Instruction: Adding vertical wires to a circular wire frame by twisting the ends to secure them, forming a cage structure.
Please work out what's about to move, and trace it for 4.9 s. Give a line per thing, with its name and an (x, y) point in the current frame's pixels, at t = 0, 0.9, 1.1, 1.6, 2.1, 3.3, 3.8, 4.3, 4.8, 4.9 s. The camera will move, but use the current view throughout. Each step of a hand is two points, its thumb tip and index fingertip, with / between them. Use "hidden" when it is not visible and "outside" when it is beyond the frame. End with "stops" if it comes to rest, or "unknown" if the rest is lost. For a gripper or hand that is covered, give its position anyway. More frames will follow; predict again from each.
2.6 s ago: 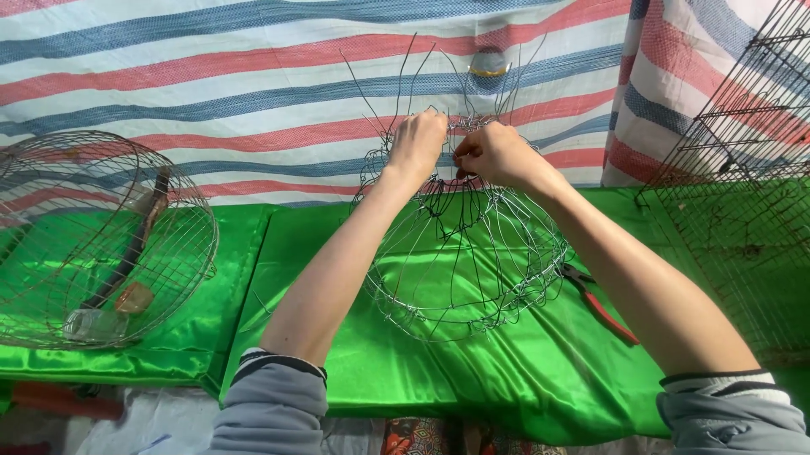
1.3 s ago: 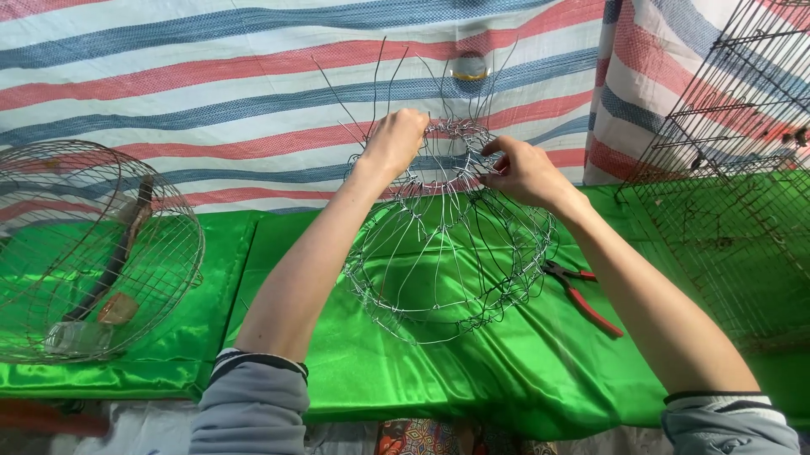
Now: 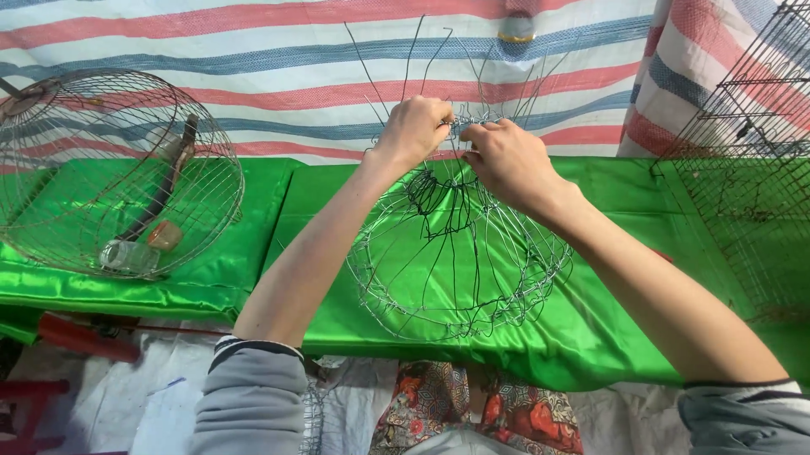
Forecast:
left hand: (445, 127)/(446, 125) (449, 113)/(456, 110) (447, 112)/(446, 104) (438, 110)/(446, 127) (450, 126)/(447, 135) (449, 126)/(432, 130) stops
right hand: (469, 156)/(468, 143) (452, 155)/(459, 171) (452, 154)/(458, 171) (453, 152)/(452, 166) (454, 150)/(453, 165) (490, 150)/(470, 153) (496, 162)/(464, 157) (511, 144)/(492, 144) (441, 206)/(439, 172) (454, 172)/(451, 166)

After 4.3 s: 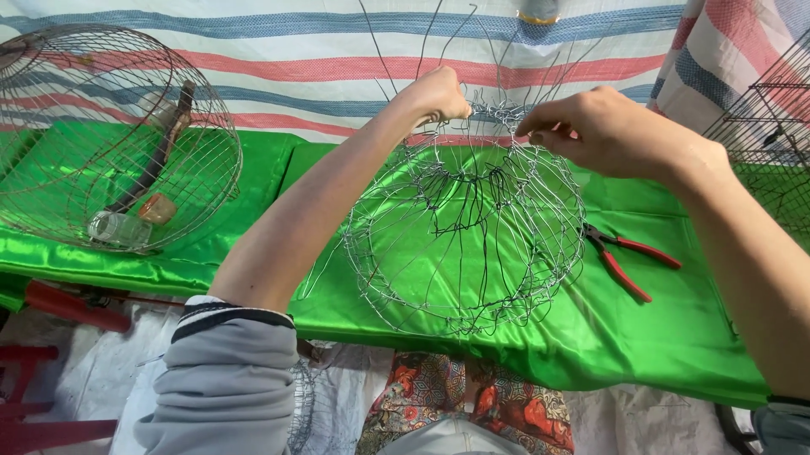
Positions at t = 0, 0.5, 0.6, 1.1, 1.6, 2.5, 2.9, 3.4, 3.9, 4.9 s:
left hand: (464, 119)/(454, 111) (464, 114)/(453, 111) (464, 114)/(451, 113) (465, 112)/(446, 108) (471, 114)/(463, 119) (464, 94)/(466, 116) (467, 100)/(462, 114) (464, 101)/(461, 115) (456, 122)/(464, 103) (456, 118)/(467, 110)
right hand: (541, 136)/(519, 134) (458, 199)/(458, 161) (475, 163)/(471, 156) (470, 138)/(475, 116) (471, 141)/(473, 123) (477, 145)/(474, 121) (478, 148)/(477, 127) (478, 146)/(478, 127) (479, 127)/(476, 115) (477, 124)/(481, 97)

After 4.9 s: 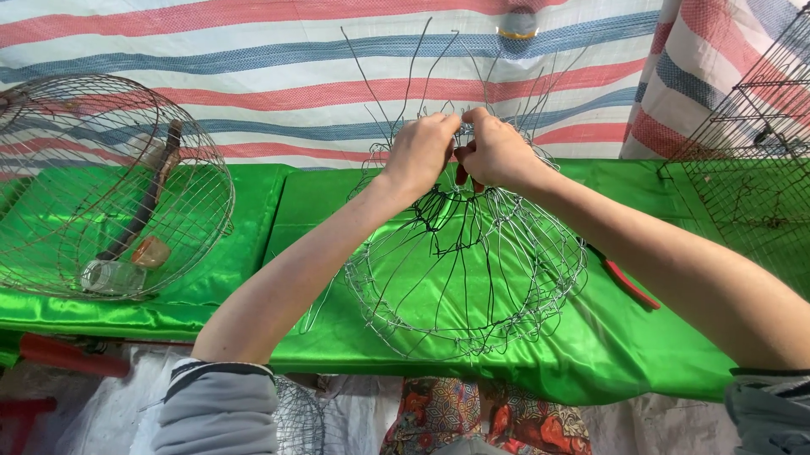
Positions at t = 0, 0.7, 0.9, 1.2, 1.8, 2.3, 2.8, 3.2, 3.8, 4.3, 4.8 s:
left hand: (444, 143)/(455, 135) (445, 125)/(451, 135) (443, 130)/(449, 134) (443, 132)/(448, 136) (444, 132)/(446, 141) (448, 133)/(451, 140) (448, 133)/(454, 137) (447, 137)/(450, 144) (446, 147)/(451, 147) stops
right hand: (465, 148)/(467, 120) (482, 159)/(473, 136) (469, 195)/(475, 150) (459, 212)/(468, 138) (460, 217)/(477, 146) (461, 213)/(483, 147) (463, 214)/(485, 147) (463, 211)/(484, 147) (459, 215)/(480, 147) (463, 200)/(472, 143) (471, 155)/(466, 128)

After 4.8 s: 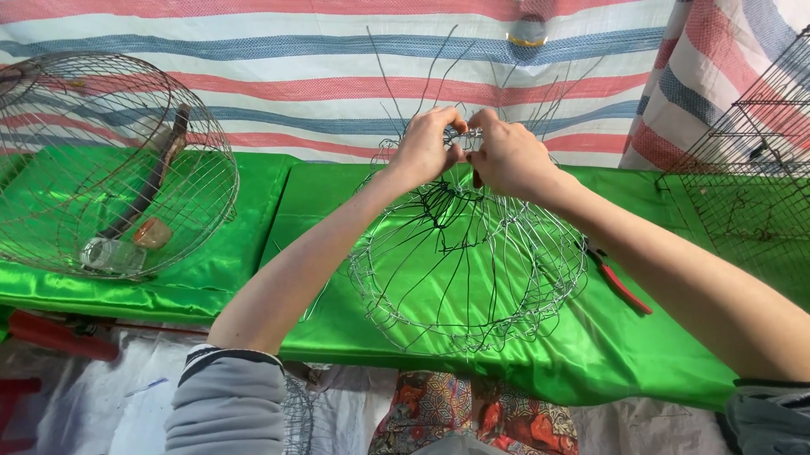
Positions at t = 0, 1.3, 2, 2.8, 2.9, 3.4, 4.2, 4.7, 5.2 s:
left hand: (454, 148)/(463, 132) (429, 144)/(450, 122) (443, 147)/(454, 142) (441, 152)/(452, 143) (439, 152)/(451, 144) (441, 148)/(451, 140) (446, 147)/(448, 140) stops
right hand: (479, 151)/(475, 125) (479, 147)/(474, 132) (476, 148)/(476, 134) (475, 149)/(468, 137) (474, 149)/(468, 138) (472, 145)/(460, 132) (457, 151)/(453, 137) (466, 151)/(471, 146) (460, 144)/(465, 145)

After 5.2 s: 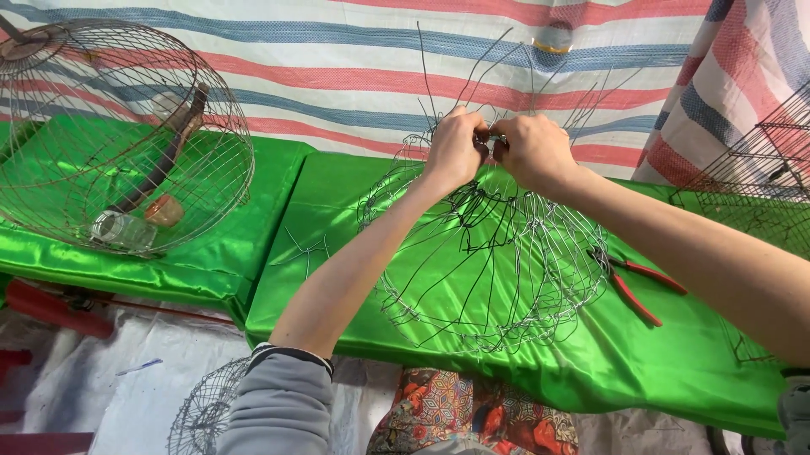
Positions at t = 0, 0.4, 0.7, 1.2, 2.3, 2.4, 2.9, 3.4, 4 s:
wire cage frame: (482, 238) (482, 235) (482, 236) (486, 237) (489, 233) (488, 234) (492, 235) (498, 236) (509, 235)
left hand: (480, 149)/(483, 142) (478, 147)/(482, 142) (480, 147)/(484, 141) (481, 148)/(485, 141) (483, 145)/(485, 140) (482, 144)/(485, 139) (482, 151)/(488, 139) (476, 147)/(489, 134) (502, 139)/(521, 132)
right hand: (494, 144)/(497, 145) (498, 143)/(497, 147) (500, 140)/(500, 146) (500, 140)/(495, 131) (491, 114)/(506, 132) (494, 116)/(506, 134) (513, 118)/(511, 128) (518, 181)/(508, 170) (515, 177)/(512, 176)

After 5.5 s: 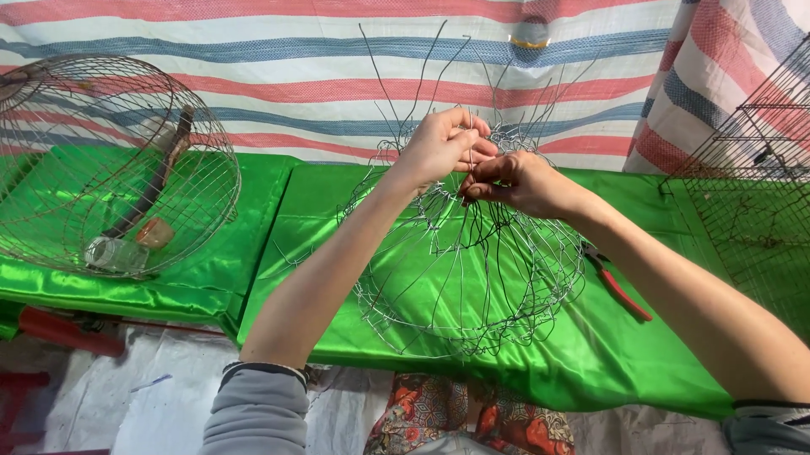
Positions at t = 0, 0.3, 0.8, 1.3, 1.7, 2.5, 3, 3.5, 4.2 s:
left hand: (474, 131)/(488, 131) (485, 135)/(497, 140) (473, 135)/(474, 124) (466, 144)/(460, 142) (465, 147)/(460, 147) (460, 147)/(459, 150) (460, 139)/(455, 145) (458, 133)/(447, 152) (438, 145)/(458, 147)
right hand: (462, 194)/(464, 200) (466, 192)/(463, 200) (470, 193)/(466, 166) (475, 201)/(472, 173) (510, 176)/(499, 162) (480, 179)/(481, 159) (463, 174)/(473, 173) (468, 167)/(476, 181) (467, 164)/(475, 178)

